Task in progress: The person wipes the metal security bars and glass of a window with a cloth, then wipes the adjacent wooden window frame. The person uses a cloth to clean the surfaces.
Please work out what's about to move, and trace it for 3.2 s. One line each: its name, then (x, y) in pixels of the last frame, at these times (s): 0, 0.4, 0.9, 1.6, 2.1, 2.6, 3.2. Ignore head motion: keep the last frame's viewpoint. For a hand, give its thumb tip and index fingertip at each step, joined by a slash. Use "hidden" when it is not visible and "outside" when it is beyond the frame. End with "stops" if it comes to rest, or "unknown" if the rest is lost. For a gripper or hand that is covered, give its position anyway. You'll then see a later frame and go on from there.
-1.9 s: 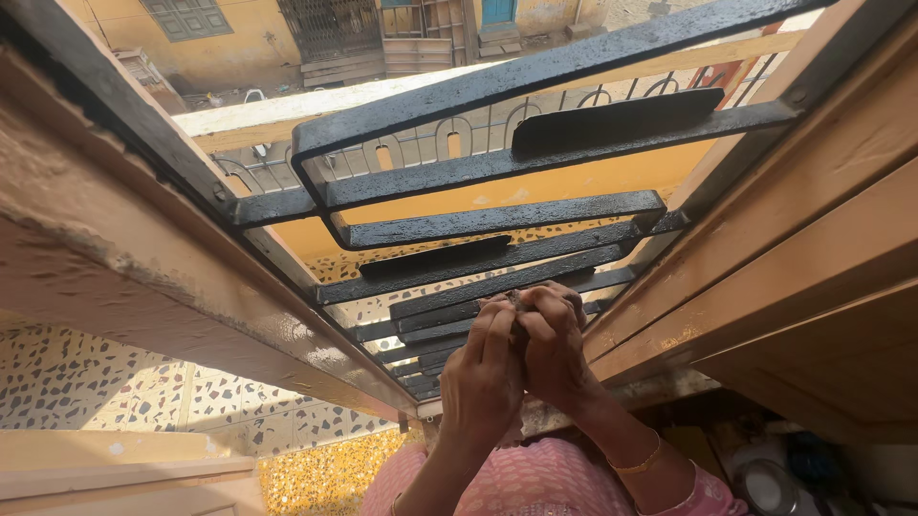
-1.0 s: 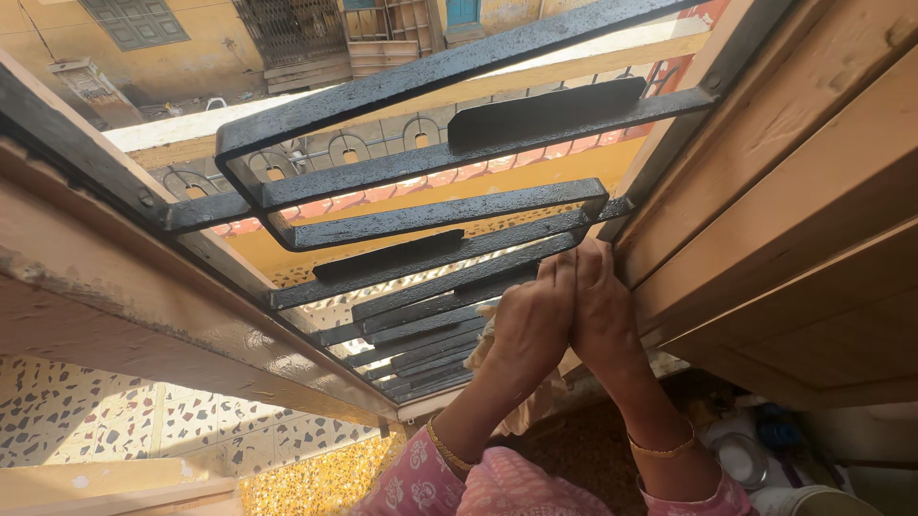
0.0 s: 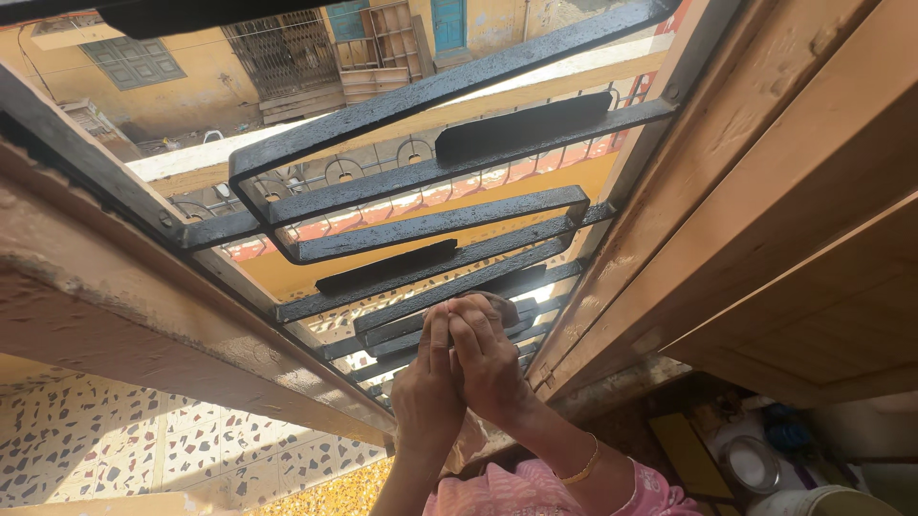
beige cleaning cloth: (488, 312) (411, 418) (424, 335) (338, 342) (340, 334) (389, 418) (438, 462)
left hand: (457, 350)/(435, 310) (494, 361)/(490, 300) (395, 380)/(369, 341) (326, 393)/(262, 354) (319, 396)/(276, 368) (384, 412)/(376, 370) (426, 390)/(419, 367)
right hand: (451, 340)/(448, 308) (512, 313)/(503, 300) (384, 364)/(368, 341) (265, 383)/(240, 352) (297, 395)/(281, 384) (389, 403)/(376, 395) (470, 405)/(475, 401)

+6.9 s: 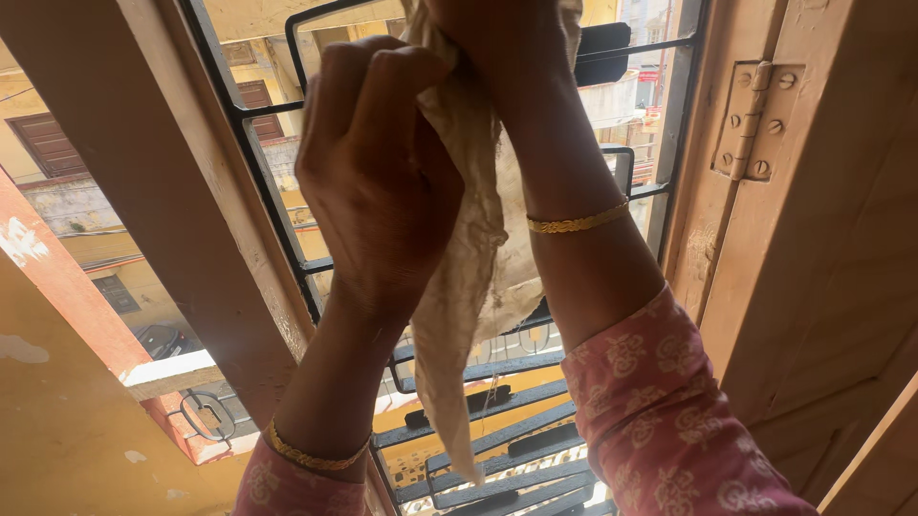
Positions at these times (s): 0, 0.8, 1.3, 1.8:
beige cleaning cloth: (473, 215) (389, 189) (527, 160) (540, 164)
left hand: (404, 71)/(430, 66) (348, 114)/(293, 38) (458, 74)/outside (483, 76)/(485, 19)

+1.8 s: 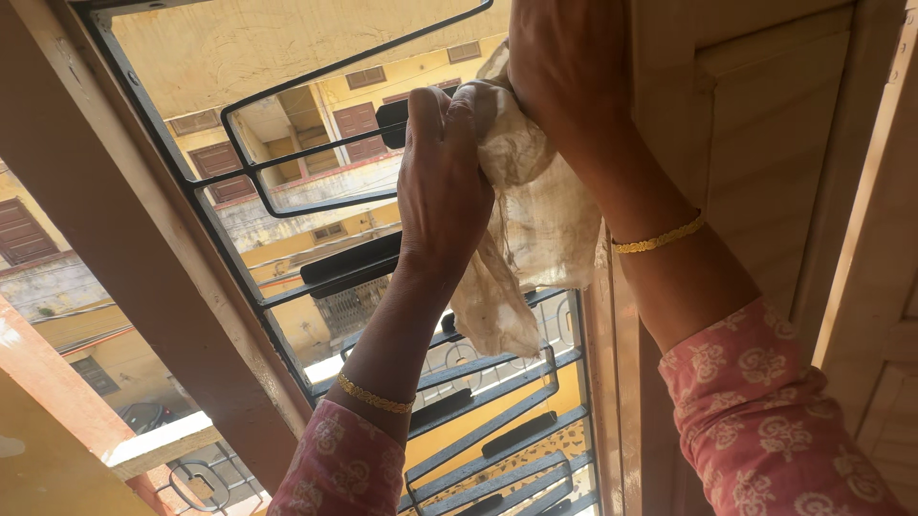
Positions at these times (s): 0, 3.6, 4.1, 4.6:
beige cleaning cloth: (524, 208) (22, 124) outside outside
left hand: (469, 139)/(468, 95) outside (30, 297)/outside outside
right hand: (520, 23)/outside outside outside outside

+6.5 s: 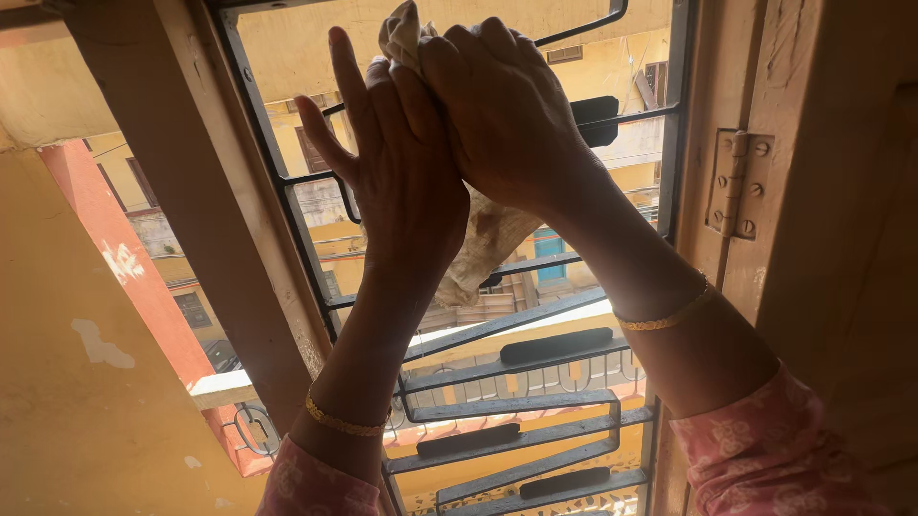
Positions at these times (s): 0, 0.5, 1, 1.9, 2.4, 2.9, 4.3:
beige cleaning cloth: (480, 215) (585, 194) (581, 108) (347, 40) (367, 50) (491, 25) (555, 64)
left hand: (410, 129)/(403, 66) (535, 89)/(545, 3) (543, 64)/(533, 72) (266, 19)/(281, 13) (300, 64)/(266, 20) (516, 56)/(447, 0) (584, 114)/(560, 47)
right hand: (430, 88)/(430, 75) (581, 35)/(564, 6) outside outside (314, 92)/(311, 48) (509, 82)/(502, 26) (572, 123)/(582, 78)

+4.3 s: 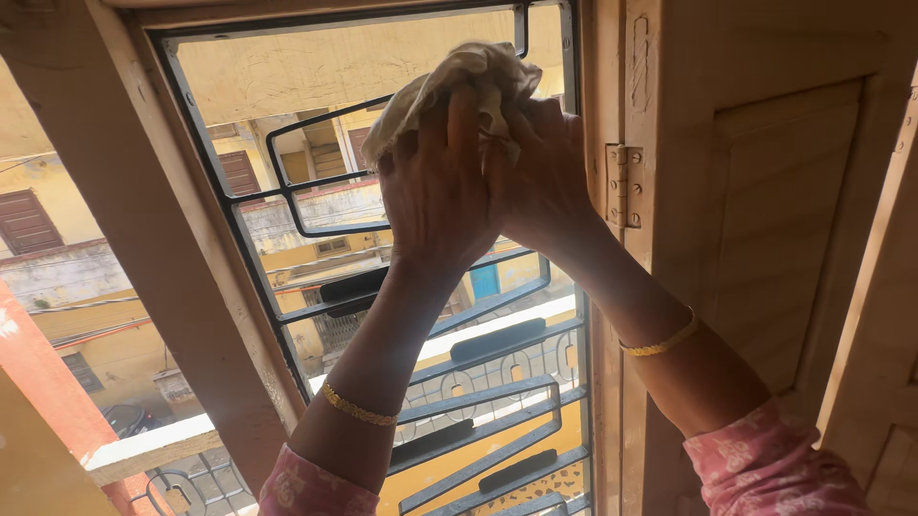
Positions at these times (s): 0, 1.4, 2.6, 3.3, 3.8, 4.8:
beige cleaning cloth: (459, 97) (433, 120) (257, 139) (389, 163) (547, 152) (539, 192)
left hand: (488, 145)/(459, 83) (456, 171)/(437, 128) (233, 195)/(231, 183) (406, 245)/(382, 190) (543, 259)/(533, 180) (533, 258)/(537, 206)
right hand: (481, 153)/(487, 110) (425, 159)/(456, 111) (244, 216)/(204, 159) (402, 230)/(387, 195) (537, 202)/(529, 149) (538, 243)/(551, 220)

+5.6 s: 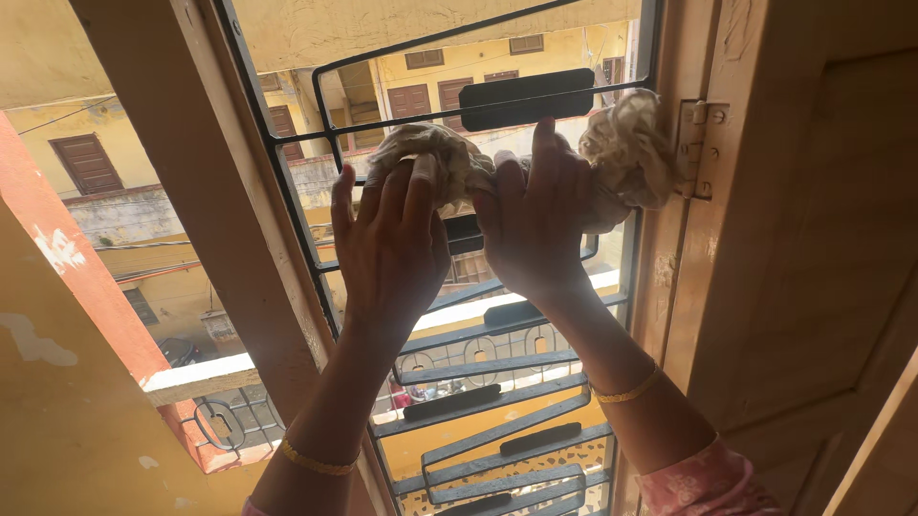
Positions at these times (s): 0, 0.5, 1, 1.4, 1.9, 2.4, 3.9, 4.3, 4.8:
beige cleaning cloth: (509, 169) (520, 191) (578, 203) (465, 163) (498, 163) (561, 172) (537, 226) (520, 234) (461, 230)
left hand: (430, 197)/(429, 171) (477, 200)/(442, 188) (500, 186)/(501, 171) (403, 195)/(379, 175) (400, 190)/(391, 191) (495, 186)/(486, 193) (505, 235)/(492, 226) (530, 268)/(503, 235) (420, 278)/(409, 251)
right hand: (474, 189)/(498, 154) (540, 222)/(553, 177) (628, 223)/(643, 215) (420, 227)/(421, 191) (422, 208)/(424, 188) (522, 207)/(530, 189) (537, 261)/(554, 241) (538, 269)/(548, 234) (429, 289)/(439, 243)

